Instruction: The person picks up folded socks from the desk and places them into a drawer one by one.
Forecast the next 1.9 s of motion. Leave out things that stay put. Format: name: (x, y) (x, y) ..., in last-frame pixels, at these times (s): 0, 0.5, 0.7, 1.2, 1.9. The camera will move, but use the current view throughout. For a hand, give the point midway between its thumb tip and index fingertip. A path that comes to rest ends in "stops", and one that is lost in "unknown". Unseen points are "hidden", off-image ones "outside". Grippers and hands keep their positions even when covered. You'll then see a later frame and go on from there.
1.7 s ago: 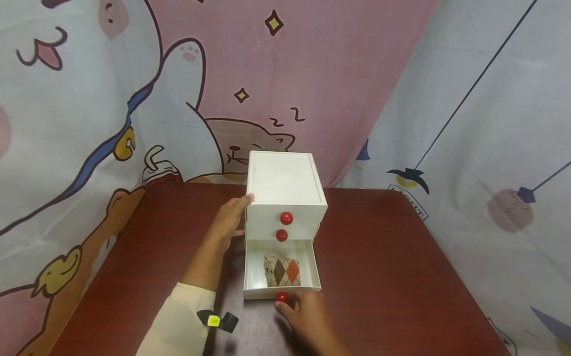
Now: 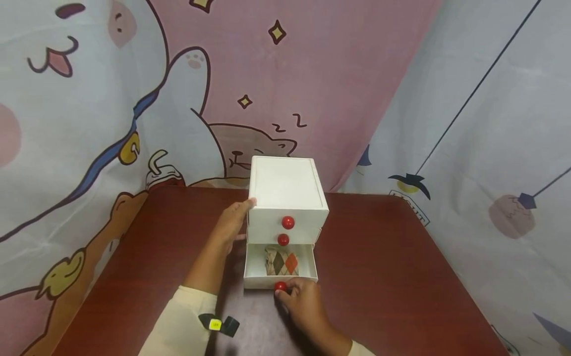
white plastic drawer with red knob: (280, 274) (280, 265) (280, 262) (280, 256) (280, 252)
right hand: (284, 293) (284, 280) (284, 276) (284, 266) (284, 262)

